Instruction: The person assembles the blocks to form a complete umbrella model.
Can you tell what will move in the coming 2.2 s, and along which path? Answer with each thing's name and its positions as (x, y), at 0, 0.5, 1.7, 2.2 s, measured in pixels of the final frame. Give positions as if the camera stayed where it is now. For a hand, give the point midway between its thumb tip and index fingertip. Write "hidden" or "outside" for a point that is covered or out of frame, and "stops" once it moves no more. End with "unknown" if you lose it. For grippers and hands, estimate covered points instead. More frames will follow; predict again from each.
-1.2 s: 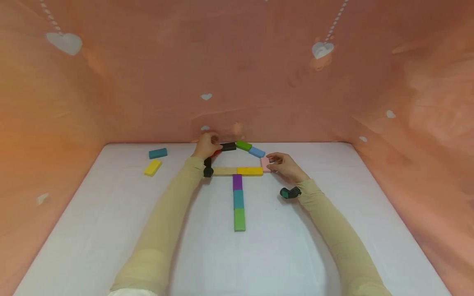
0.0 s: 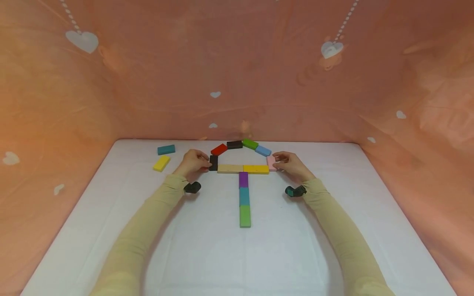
right hand: (270, 161) (271, 154) (261, 150) (263, 151)

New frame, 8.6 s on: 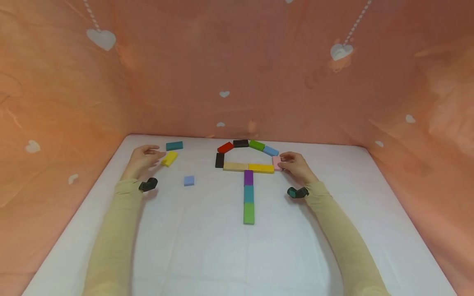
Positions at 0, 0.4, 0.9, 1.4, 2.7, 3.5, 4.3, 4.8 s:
pale yellow rectangular block: (170, 159) (170, 159) (170, 159) (173, 160) (219, 211) (238, 233) stops
left hand: (161, 151) (164, 157) (165, 159) (168, 161) (214, 212) (233, 236) stops

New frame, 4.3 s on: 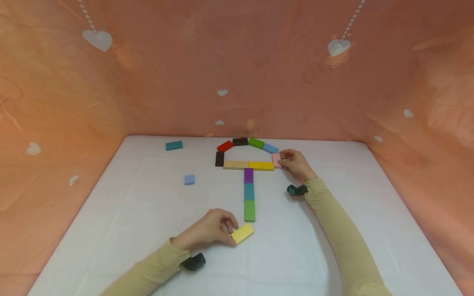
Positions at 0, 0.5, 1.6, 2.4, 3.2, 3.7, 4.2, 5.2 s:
left hand: (234, 237) (236, 237) (217, 193) (171, 148) (174, 146) (175, 146) (175, 150) (176, 153)

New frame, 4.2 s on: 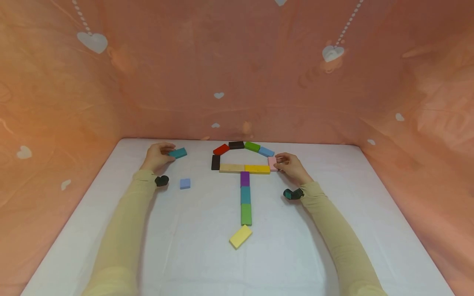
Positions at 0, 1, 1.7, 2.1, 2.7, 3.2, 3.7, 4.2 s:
teal rectangular block: (178, 153) (177, 156) (186, 160) (200, 185) (216, 225) (218, 234) stops
left hand: (171, 153) (172, 157) (182, 161) (194, 183) (210, 219) (213, 227) stops

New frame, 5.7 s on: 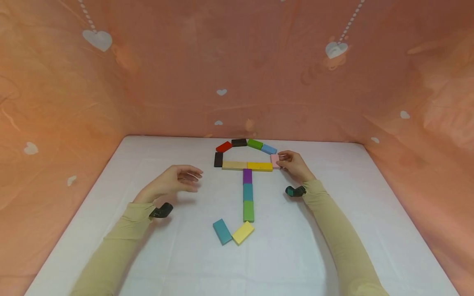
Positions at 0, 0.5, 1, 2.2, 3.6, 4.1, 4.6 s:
small lavender square block: (188, 180) (188, 180) (188, 180) (207, 191) (216, 213) stops
left hand: (197, 183) (185, 175) (184, 179) (204, 190) (216, 208) (215, 211) (215, 211)

